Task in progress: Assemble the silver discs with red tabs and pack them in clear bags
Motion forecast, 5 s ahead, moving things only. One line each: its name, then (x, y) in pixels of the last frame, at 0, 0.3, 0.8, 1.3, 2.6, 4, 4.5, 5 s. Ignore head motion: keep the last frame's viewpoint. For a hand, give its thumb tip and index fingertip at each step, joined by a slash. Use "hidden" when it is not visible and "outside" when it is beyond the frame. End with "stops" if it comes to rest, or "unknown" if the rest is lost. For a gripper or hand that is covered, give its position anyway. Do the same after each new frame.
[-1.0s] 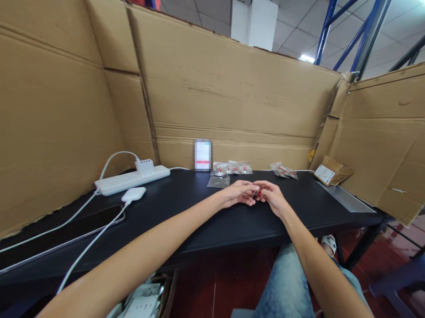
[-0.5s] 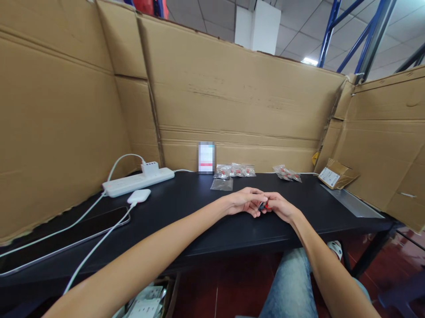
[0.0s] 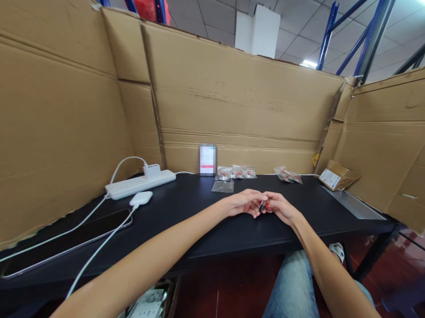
silver disc with red tab: (263, 206) (263, 205) (263, 205) (260, 207) (261, 200) (265, 193) (270, 191) (271, 189)
clear zip bag: (223, 186) (223, 186) (223, 186) (223, 186) (223, 186) (257, 195) (258, 187) (255, 188)
left hand: (269, 199)/(269, 203) (268, 198)/(268, 202) (268, 197)/(269, 202) (266, 198)/(267, 206) (262, 186)/(268, 203) (261, 190)/(254, 189) (257, 181)/(252, 180) (254, 182)/(249, 182)
right hand: (265, 206)/(261, 203) (265, 205)/(262, 204) (265, 204)/(264, 202) (264, 207)/(260, 208) (265, 198)/(261, 202) (268, 192)/(270, 196) (271, 190)/(273, 194) (274, 188)/(275, 193)

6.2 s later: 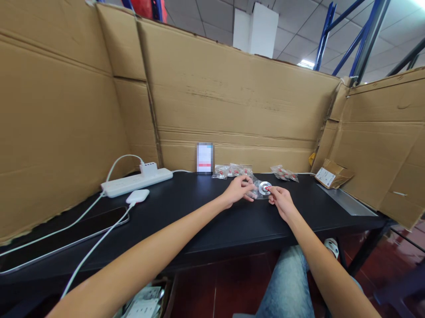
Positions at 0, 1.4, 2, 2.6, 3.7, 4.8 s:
silver disc with red tab: (264, 188) (257, 190) (260, 199) (262, 201) (264, 206) (262, 206)
clear zip bag: (257, 189) (256, 188) (261, 192) (261, 195) (265, 206) (261, 206)
left hand: (259, 185)/(253, 184) (262, 190)/(260, 186) (261, 189)/(261, 185) (259, 188)/(257, 190) (259, 192)/(259, 192) (260, 194)/(256, 196)
right hand: (268, 187)/(270, 192) (264, 192)/(261, 193) (266, 190)/(266, 190) (266, 190)/(267, 193) (269, 193)/(267, 190) (264, 196)/(265, 195)

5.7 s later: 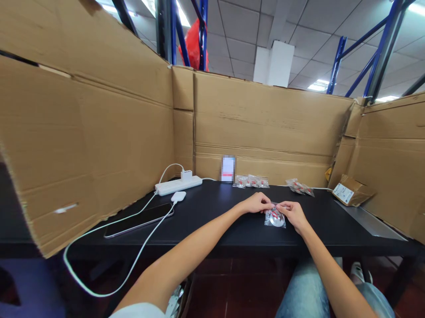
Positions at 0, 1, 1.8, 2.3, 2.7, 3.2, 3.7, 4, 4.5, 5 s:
silver disc with red tab: (276, 218) (277, 219) (277, 215) (276, 217) (277, 213) (278, 211) (280, 209) (269, 194) hidden hidden
clear zip bag: (275, 216) (276, 216) (276, 213) (276, 215) (277, 210) (277, 208) (279, 205) (269, 192) hidden hidden
left hand: (276, 207)/(269, 212) (274, 208)/(265, 212) (274, 207)/(268, 209) (276, 207)/(273, 207) (273, 204)/(271, 206) (279, 210)/(275, 206) (280, 214)/(277, 209) (270, 197)/(266, 197) (245, 183)/(244, 177) (260, 189)/(259, 183)
right hand: (276, 206)/(275, 208) (275, 206)/(275, 208) (279, 204)/(280, 207) (276, 208)/(278, 208) (281, 203)/(283, 204) (283, 202)/(283, 202) (287, 199)/(286, 199) (290, 200)/(290, 198) (287, 203)/(284, 202) (283, 203)/(288, 198)

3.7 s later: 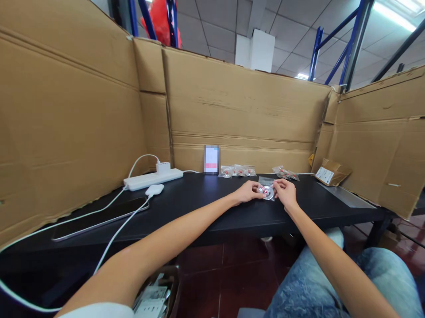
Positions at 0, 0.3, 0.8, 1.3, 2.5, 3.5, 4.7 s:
silver disc with red tab: (267, 193) (256, 180) hidden hidden hidden hidden hidden
clear zip bag: (266, 189) (256, 179) hidden hidden hidden hidden hidden
bunch of bagged discs with red tabs: (286, 173) (286, 173) (286, 173) (286, 173) (282, 187) (303, 192) (303, 192)
left hand: (267, 197)/(265, 193) (257, 183)/(253, 184) (231, 172)/(230, 167) (247, 177)/(245, 172) (264, 186)/(264, 186) (273, 175)/(269, 179) (272, 183)/(267, 182)
right hand: (273, 182)/(273, 183) (277, 183)/(276, 182) (274, 187)/(271, 186) (270, 188)/(275, 183) (277, 191)/(278, 186) (279, 190)/(275, 181) (279, 178)/(276, 181)

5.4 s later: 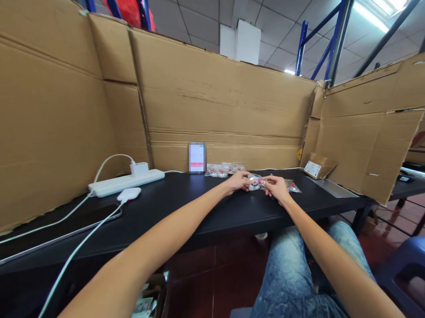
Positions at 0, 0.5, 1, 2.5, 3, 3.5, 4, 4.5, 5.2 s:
clear zip bag: (255, 182) (253, 182) (257, 181) (229, 182) stops
clear zip bag: hidden hidden hidden hidden (263, 182) (263, 183) (264, 183) (265, 184) (271, 180)
silver disc: (254, 183) (256, 181) (258, 181) (262, 186) (257, 183) (256, 185) (255, 184) (252, 186) (253, 191)
left hand: (258, 181)/(254, 179) (259, 180)/(256, 178) (258, 177)/(256, 178) (262, 192)/(264, 185) (262, 189)/(260, 183) (262, 190)/(263, 181) (262, 191)/(259, 184) (248, 187)/(255, 190) (250, 187)/(258, 181)

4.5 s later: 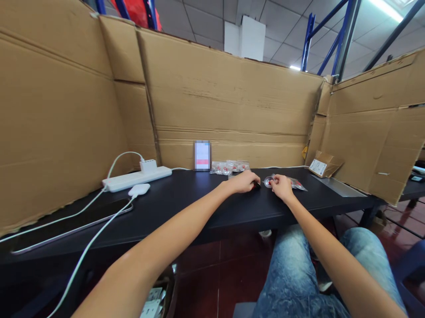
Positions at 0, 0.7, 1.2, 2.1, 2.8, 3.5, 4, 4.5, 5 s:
clear zip bag: (269, 181) (275, 178) (280, 175) stops
red tab: hidden (257, 186) (260, 186) (267, 194) stops
left hand: (252, 184)/(259, 188) (254, 184)/(262, 179) (260, 182)/(262, 180) (251, 185)/(253, 184) (260, 184)/(260, 184) (269, 190)/(272, 191) (268, 190)/(268, 192) (264, 186)/(262, 189) (264, 186)/(262, 189)
right hand: (271, 181)/(270, 183) (272, 181)/(270, 181) (263, 187)/(262, 186) (268, 191)/(269, 193) (272, 187)/(271, 188) (273, 186)/(272, 188) (276, 177)/(277, 186) (279, 182)/(278, 183) (277, 185)/(275, 185)

